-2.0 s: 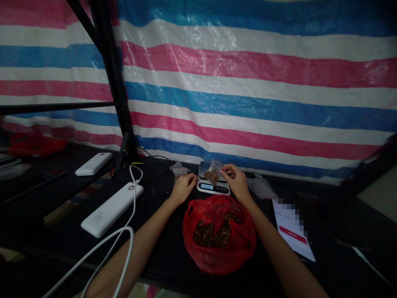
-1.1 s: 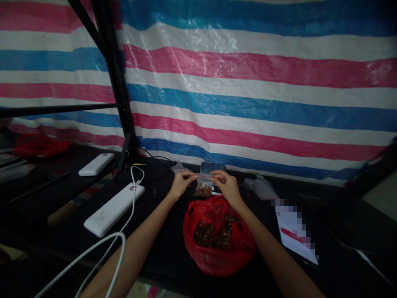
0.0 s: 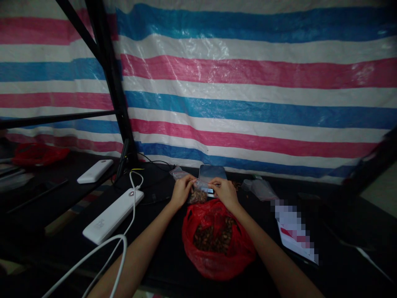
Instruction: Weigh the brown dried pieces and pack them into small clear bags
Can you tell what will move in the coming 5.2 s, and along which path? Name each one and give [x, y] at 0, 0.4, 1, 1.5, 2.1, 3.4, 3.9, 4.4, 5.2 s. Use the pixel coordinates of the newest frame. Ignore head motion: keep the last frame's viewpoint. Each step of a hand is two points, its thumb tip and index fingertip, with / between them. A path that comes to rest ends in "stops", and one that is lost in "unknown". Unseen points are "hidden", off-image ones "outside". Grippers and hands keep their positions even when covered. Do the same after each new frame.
small clear bag filled with brown pieces: [198, 193] [197, 192] [198, 192] [198, 194] [200, 197] [200, 195] [174, 180] [180, 179] [181, 179]
left hand: [195, 180]/[197, 183] [194, 179]/[196, 182] [195, 178]/[196, 181] [197, 181]/[198, 183] [202, 187]/[203, 188] [199, 184]/[203, 188] [168, 169]/[163, 167] [176, 174]/[177, 171] [180, 176]/[183, 175]
right hand: [210, 184]/[208, 185] [209, 184]/[208, 184] [208, 183]/[208, 182] [206, 185]/[206, 185] [204, 188]/[204, 189] [206, 188]/[204, 186] [267, 187]/[269, 182] [271, 191]/[274, 189] [280, 190]/[280, 190]

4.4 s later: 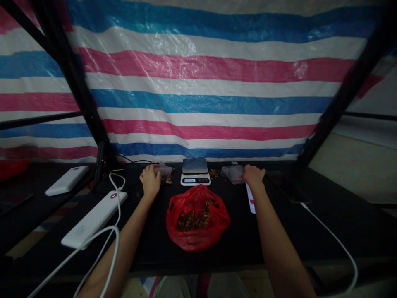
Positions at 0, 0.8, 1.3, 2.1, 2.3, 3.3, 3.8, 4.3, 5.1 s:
small clear zip bag: [236, 174] [240, 170] [192, 161] [177, 173] [178, 172] [183, 179] [185, 178] [184, 182] [180, 177]
left hand: [158, 170]/[159, 167] [162, 171]/[165, 170] [187, 178]/[188, 178] [182, 182]/[181, 185] [184, 182]/[183, 185] [183, 183]/[183, 180] [181, 184]/[187, 174] [188, 191]/[187, 172] [185, 181]/[183, 171]
right hand: [243, 172]/[246, 170] [250, 170]/[250, 171] [196, 165]/[199, 166] [182, 179]/[181, 178] [185, 177]/[184, 178] [186, 180]/[186, 180] [188, 176]/[187, 175] [190, 177]/[187, 176] [224, 179]/[225, 176]

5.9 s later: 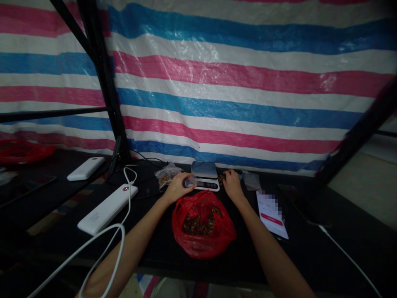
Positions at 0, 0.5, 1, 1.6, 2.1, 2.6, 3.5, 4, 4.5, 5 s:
small heap of brown dried pieces: [222, 178] [222, 181] [223, 183] [223, 182] [224, 181] [207, 179] [199, 186] [191, 184] [185, 180] [186, 185]
left hand: [195, 186]/[195, 176] [195, 186]/[195, 177] [195, 185]/[195, 178] [195, 184]/[195, 174] [198, 187]/[197, 175] [202, 188]/[202, 176] [203, 190]/[203, 181] [199, 184]/[199, 176] [192, 177]/[193, 173] [194, 178]/[194, 174]
right hand: [225, 178]/[223, 173] [220, 182]/[218, 178] [222, 187]/[218, 181] [223, 184]/[218, 183] [222, 178]/[218, 177] [204, 180]/[199, 179] [203, 184]/[195, 182] [213, 174]/[210, 173] [226, 191]/[225, 184] [223, 189]/[222, 188]

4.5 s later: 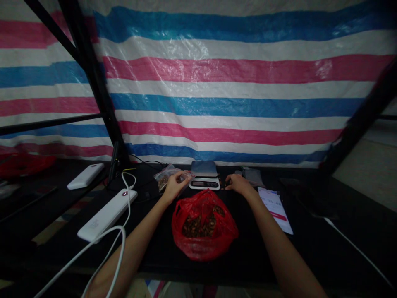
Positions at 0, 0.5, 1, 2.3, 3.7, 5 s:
small clear zip bag: [185, 179] [187, 180] [190, 182] [191, 183] [191, 183] [193, 186]
left hand: [191, 177]/[192, 173] [192, 179]/[193, 174] [197, 185]/[197, 178] [197, 185]/[198, 178] [197, 186]/[198, 180] [201, 190]/[202, 183]
right hand: [227, 189]/[225, 182] [224, 187]/[222, 186] [219, 177]/[217, 177] [222, 177]/[215, 174] [223, 185]/[220, 185] [201, 184]/[198, 183]

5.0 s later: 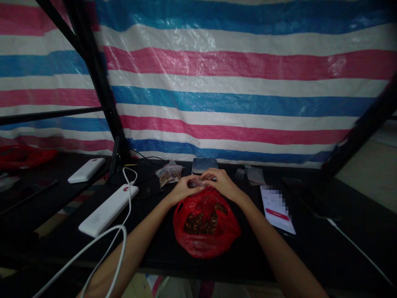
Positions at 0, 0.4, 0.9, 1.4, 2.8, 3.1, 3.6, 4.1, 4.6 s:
small clear zip bag: [196, 183] [198, 184] [194, 179] [194, 180] [198, 183] [193, 176] [210, 165] stops
small clear plastic cup: [240, 174] [240, 174] [240, 174] [240, 174] [240, 174] [240, 174] [240, 174] [240, 174] [217, 214]
left hand: [204, 188]/[205, 180] [204, 188]/[205, 180] [199, 180]/[200, 174] [200, 182]/[202, 176] [203, 188]/[204, 179] [198, 179]/[199, 172] [215, 166]/[211, 153] [196, 206]/[191, 186] [190, 217]/[187, 207]
right hand: [204, 182]/[201, 180] [204, 178]/[201, 178] [235, 188]/[232, 182] [227, 184]/[228, 183] [205, 179]/[202, 177] [219, 170]/[217, 170] [240, 170]/[237, 164] [241, 172]/[238, 172] [222, 221]/[212, 212]

